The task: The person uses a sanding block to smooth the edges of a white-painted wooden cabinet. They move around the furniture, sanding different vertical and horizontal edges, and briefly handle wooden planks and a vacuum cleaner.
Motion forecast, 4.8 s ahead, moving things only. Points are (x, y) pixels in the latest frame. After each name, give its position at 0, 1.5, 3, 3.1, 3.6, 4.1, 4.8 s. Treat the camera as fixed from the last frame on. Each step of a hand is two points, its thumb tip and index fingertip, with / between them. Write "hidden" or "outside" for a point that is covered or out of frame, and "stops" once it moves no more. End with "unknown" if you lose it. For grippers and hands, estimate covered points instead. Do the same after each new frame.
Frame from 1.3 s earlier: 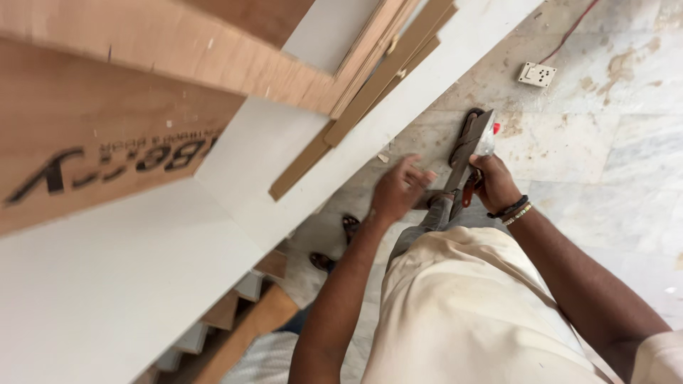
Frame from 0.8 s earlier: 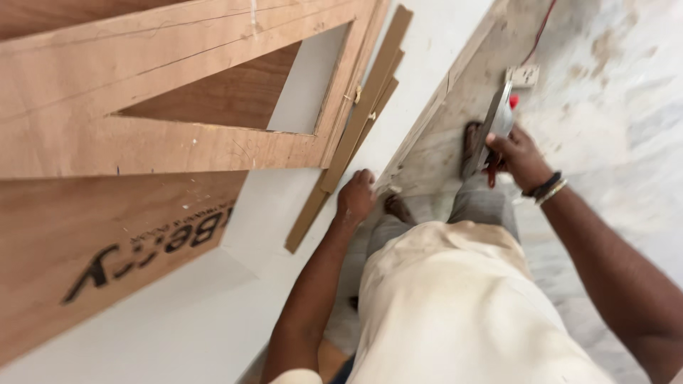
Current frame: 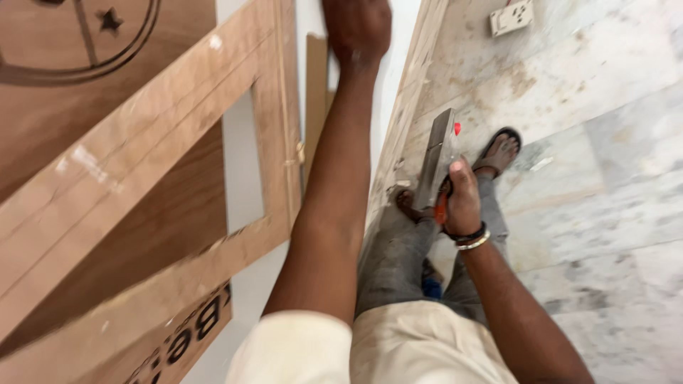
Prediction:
metal hand plane with red knob: (440, 165) outside outside outside outside hidden hidden
right hand: (459, 172)/(435, 169) outside outside outside outside unknown

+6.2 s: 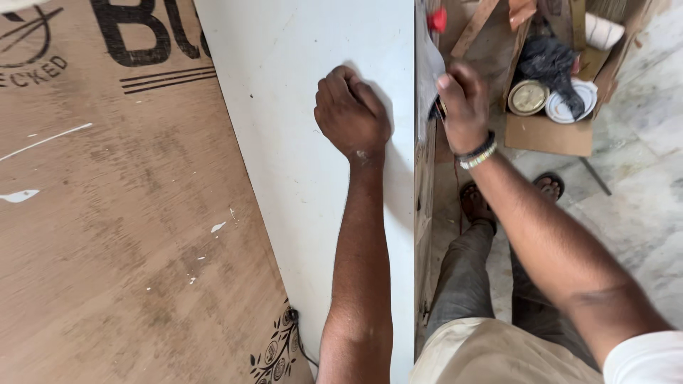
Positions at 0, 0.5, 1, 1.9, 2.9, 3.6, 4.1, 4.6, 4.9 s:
metal hand plane with red knob: (430, 73) (581, 268) outside (619, 361) outside outside hidden hidden hidden
left hand: (356, 81)/(351, 73) (317, 29)/(317, 25) (436, 218)/(386, 197) outside outside outside outside outside outside
right hand: (447, 82)/(450, 96) (602, 264)/(568, 249) outside (610, 362)/(584, 343) outside outside outside outside outside

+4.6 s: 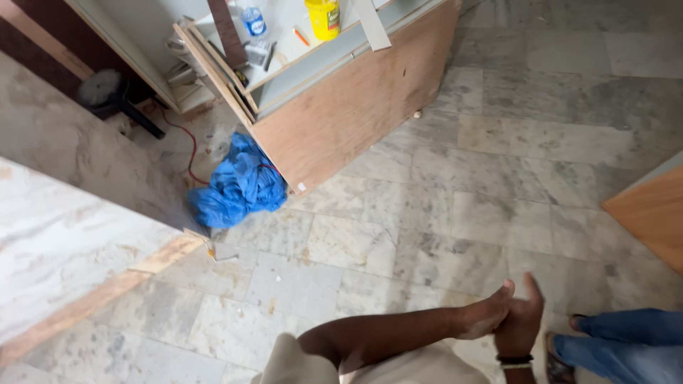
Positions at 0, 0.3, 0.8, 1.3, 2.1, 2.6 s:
left hand: (511, 285)/(531, 314) (503, 214)/(517, 220) (506, 109)/(506, 126) (568, 49)/(560, 70) outside/(678, 38) outside
right hand: (519, 304)/(527, 285) (581, 207)/(581, 201) (665, 84)/(680, 75) outside outside outside

